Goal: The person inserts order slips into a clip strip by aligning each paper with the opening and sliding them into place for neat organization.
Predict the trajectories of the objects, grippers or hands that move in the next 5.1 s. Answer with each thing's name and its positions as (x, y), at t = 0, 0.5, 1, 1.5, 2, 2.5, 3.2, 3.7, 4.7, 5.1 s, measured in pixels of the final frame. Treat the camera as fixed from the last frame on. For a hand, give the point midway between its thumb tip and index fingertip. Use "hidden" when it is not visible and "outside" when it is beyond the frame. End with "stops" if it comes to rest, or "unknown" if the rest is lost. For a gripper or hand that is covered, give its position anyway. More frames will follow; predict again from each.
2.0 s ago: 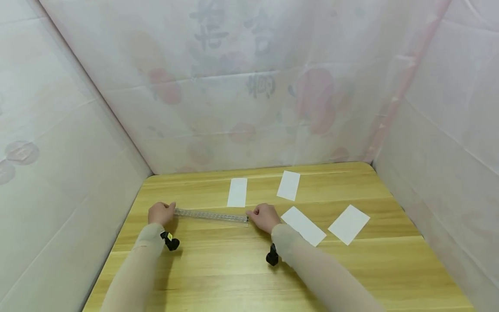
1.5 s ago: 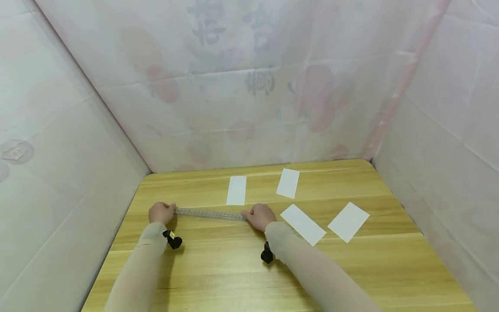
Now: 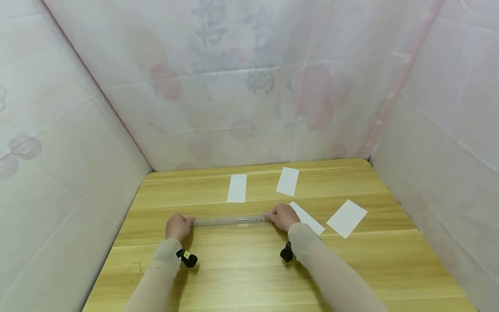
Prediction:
clear plastic clip strip: (230, 221) (237, 224) (245, 226) (246, 225) (245, 225) (244, 225) (245, 226) (246, 226) (246, 225) (250, 225)
left hand: (196, 224) (203, 226) (211, 226) (211, 225) (208, 221) (211, 224) (212, 226) (213, 226) (213, 226) (217, 226)
right hand: (277, 220) (286, 224) (295, 227) (298, 224) (319, 213) (314, 218) (312, 219) (312, 219) (311, 216) (314, 211)

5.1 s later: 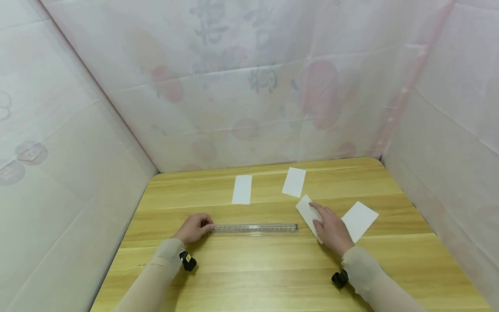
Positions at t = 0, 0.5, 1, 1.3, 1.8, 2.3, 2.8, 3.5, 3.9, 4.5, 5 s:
clear plastic clip strip: (254, 228) (264, 227) (272, 223) (273, 221) (276, 218) stops
white paper order slip: (312, 218) (306, 212) (290, 215) (283, 215) (268, 221) (258, 223) (248, 232) (244, 239) stops
left hand: (220, 229) (229, 227) (237, 225) (238, 223) (241, 219) (243, 216) stops
right hand: (321, 213) (315, 213) (298, 217) (290, 220) (276, 224) (266, 223) (257, 232) (253, 238) stops

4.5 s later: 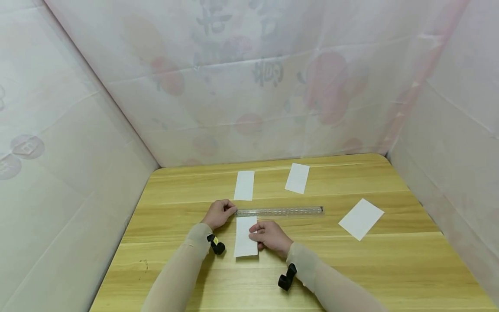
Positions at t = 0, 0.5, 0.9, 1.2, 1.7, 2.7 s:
right hand: (256, 236) (257, 234) (256, 233) (257, 231) (257, 230) (261, 227)

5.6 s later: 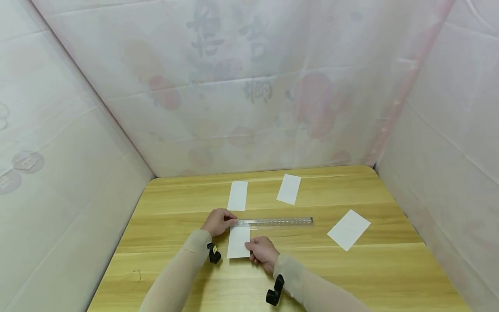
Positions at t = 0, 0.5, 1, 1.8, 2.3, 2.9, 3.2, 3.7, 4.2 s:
white paper order slip: (239, 240) (240, 239) (240, 239) (240, 238) (242, 237) (244, 236) (246, 235) stops
right hand: (252, 249) (253, 249) (253, 249) (255, 243) (258, 242) (260, 243) (260, 242) stops

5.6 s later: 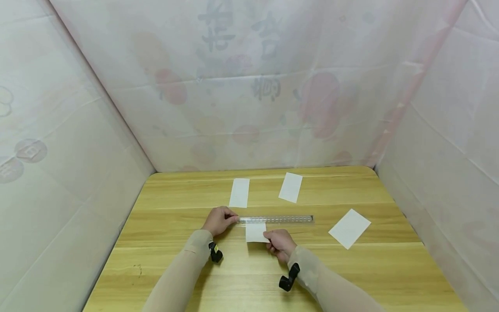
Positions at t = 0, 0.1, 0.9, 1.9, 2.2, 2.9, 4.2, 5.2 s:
white paper order slip: (257, 231) (257, 232) (257, 233) (262, 231) (262, 231) (265, 231) (271, 230) (271, 234)
right hand: (271, 238) (272, 238) (274, 234) (279, 236) (277, 236) (283, 236) (285, 234) (285, 239)

